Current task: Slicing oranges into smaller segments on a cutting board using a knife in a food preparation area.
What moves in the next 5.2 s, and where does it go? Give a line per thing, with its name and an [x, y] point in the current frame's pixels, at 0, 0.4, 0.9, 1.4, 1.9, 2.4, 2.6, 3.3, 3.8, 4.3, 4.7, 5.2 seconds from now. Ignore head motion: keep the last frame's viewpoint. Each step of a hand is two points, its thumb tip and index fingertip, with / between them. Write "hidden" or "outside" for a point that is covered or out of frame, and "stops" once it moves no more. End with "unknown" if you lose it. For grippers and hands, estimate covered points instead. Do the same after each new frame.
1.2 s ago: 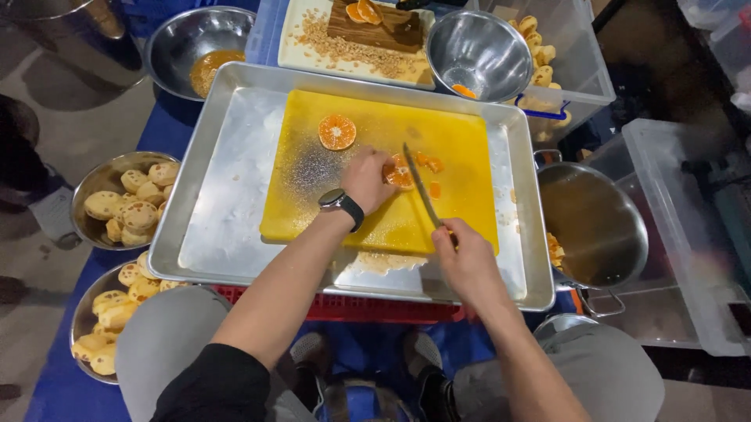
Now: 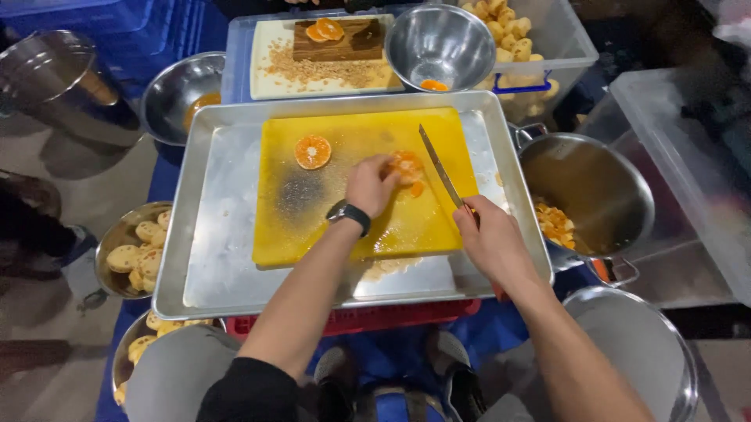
kitchen knife with red handle: [453, 193] [424, 208] [400, 215] [375, 190] [380, 219] [374, 210] [415, 249] [401, 216] [385, 222] [392, 235] [392, 233] [374, 218]
orange half: [312, 151] [315, 149] [356, 177] [360, 178] [359, 177] [360, 176] [358, 177] [364, 184] [362, 187] [363, 188] [359, 186] [353, 188]
left hand: [399, 178]/[395, 162] [328, 164]/[309, 137] [364, 195]/[352, 178] [362, 194]/[356, 167] [358, 197]/[351, 181] [361, 198]/[355, 183] [340, 195]/[351, 163] [372, 205]/[357, 166] [366, 202]/[358, 175] [364, 201]/[356, 176] [368, 204]/[356, 173] [355, 201]/[351, 188]
right hand: [459, 209]/[459, 207] [435, 225]/[432, 223] [410, 234]/[410, 230] [381, 206]/[383, 210] [392, 239]/[393, 241] [383, 226]/[387, 232] [435, 266]/[434, 264] [408, 233]/[409, 232] [392, 243]/[393, 240] [404, 256]/[402, 260] [403, 255]/[403, 259] [383, 238]/[381, 241]

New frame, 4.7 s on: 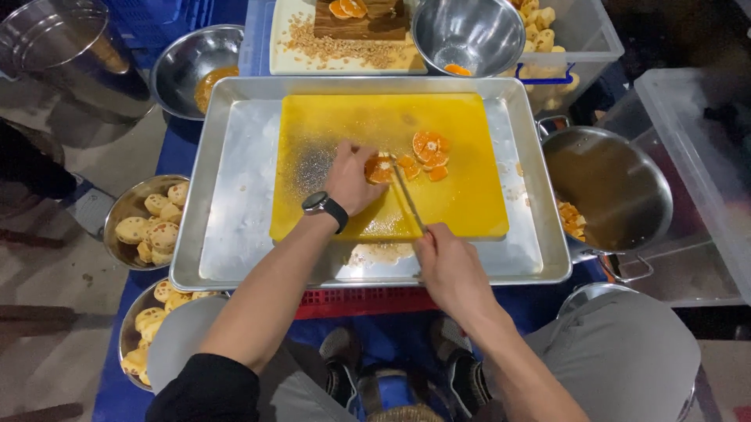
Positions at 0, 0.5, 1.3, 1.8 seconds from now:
kitchen knife with red handle: [415, 216] [397, 200] [409, 197] [492, 171]
orange half: [380, 169] [373, 170] [374, 169] [406, 164]
left hand: [387, 188]/[376, 155] [374, 184]/[370, 170] [372, 183]/[369, 171] [398, 142]/[389, 136]
right hand: [426, 239]/[424, 242] [406, 220]/[402, 223] [417, 215]/[417, 218] [497, 189]/[496, 189]

